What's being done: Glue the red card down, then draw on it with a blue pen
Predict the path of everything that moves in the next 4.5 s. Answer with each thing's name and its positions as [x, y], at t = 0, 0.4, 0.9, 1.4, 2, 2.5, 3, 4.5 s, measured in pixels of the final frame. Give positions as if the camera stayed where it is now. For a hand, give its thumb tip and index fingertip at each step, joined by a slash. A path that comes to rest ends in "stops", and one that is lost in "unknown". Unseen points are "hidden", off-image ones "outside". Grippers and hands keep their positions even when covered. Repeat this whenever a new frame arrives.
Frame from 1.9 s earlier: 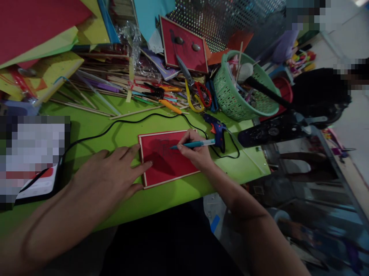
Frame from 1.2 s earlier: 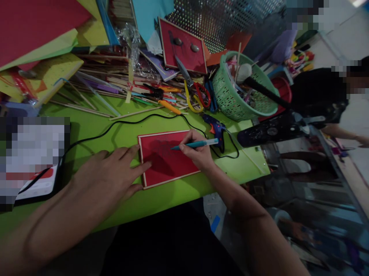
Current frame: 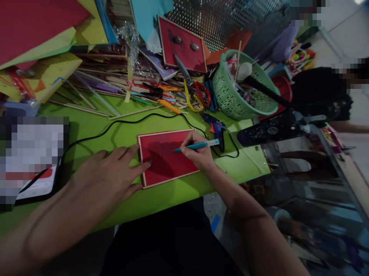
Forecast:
blue pen: [196, 146] [195, 147] [195, 147] [188, 147] [186, 148] [186, 148] [185, 149] [194, 145]
right hand: [181, 147]/[185, 149] [179, 149]/[183, 150] [179, 148]/[183, 149] [172, 148]/[177, 148] [171, 149]/[175, 148] [170, 150]/[175, 149] [169, 151]/[174, 149] [178, 145]/[182, 146]

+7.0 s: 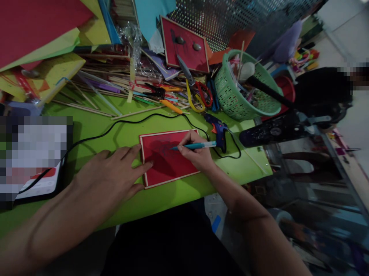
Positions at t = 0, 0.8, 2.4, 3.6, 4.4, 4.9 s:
blue pen: [194, 146] [194, 147] [242, 149] [221, 167] [223, 162] [220, 157]
red card with wooden stick border: [171, 158] [171, 158] [171, 151] [167, 151] [165, 154] [164, 153]
left hand: [134, 177]/[150, 164] [134, 176]/[150, 164] [135, 128]/[134, 120] [138, 129]/[138, 131] [138, 131]/[139, 132] [130, 140]/[137, 137]
right hand: [179, 147]/[183, 148] [178, 149]/[183, 150] [230, 143]/[228, 142] [209, 171]/[202, 162] [216, 162]/[206, 156] [219, 156]/[205, 153]

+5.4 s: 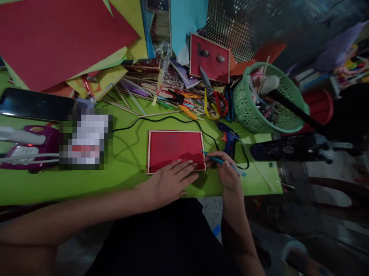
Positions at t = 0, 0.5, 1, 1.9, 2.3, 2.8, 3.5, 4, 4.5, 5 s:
blue pen: [224, 163] [222, 165] [219, 161] [217, 160] [220, 156] [210, 150] [209, 148] [204, 147] stops
left hand: [186, 193]/[197, 176] [191, 201]/[202, 177] [190, 200]/[202, 176] [186, 201]/[202, 179] stops
right hand: [222, 160]/[209, 156] [222, 161]/[209, 154] [218, 157]/[207, 151] [218, 156]/[206, 150] [221, 151]/[210, 148] [202, 146]/[201, 145] [198, 143]/[201, 145] [195, 143]/[198, 145] stops

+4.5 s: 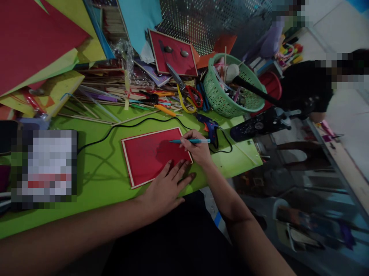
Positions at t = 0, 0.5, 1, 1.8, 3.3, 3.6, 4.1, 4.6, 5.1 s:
blue pen: [190, 141] [188, 142] [188, 142] [191, 141] [195, 141] [195, 140] [198, 138] [191, 141] [188, 143]
right hand: [180, 139]/[183, 141] [179, 140]/[182, 141] [179, 140]/[182, 142] [182, 138]/[185, 141] [185, 138]/[189, 141] [186, 137]/[189, 140] [189, 134]/[192, 137] [181, 139]/[184, 141] [179, 141]/[182, 142]

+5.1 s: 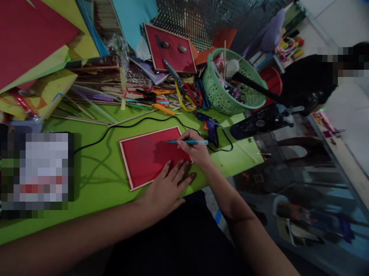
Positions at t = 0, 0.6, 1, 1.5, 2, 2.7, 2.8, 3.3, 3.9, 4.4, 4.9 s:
blue pen: [188, 143] [189, 142] [188, 142] [188, 143] [190, 145] [197, 141] [198, 140] [196, 139] [196, 141] stops
right hand: [178, 141]/[181, 142] [180, 140]/[183, 141] [178, 141]/[181, 142] [177, 141]/[180, 143] [179, 143]/[183, 146] [186, 138]/[190, 142] [188, 136]/[192, 140] [186, 135]/[190, 138] [187, 137]/[190, 140] [186, 140]/[190, 144] [186, 141]/[190, 144]

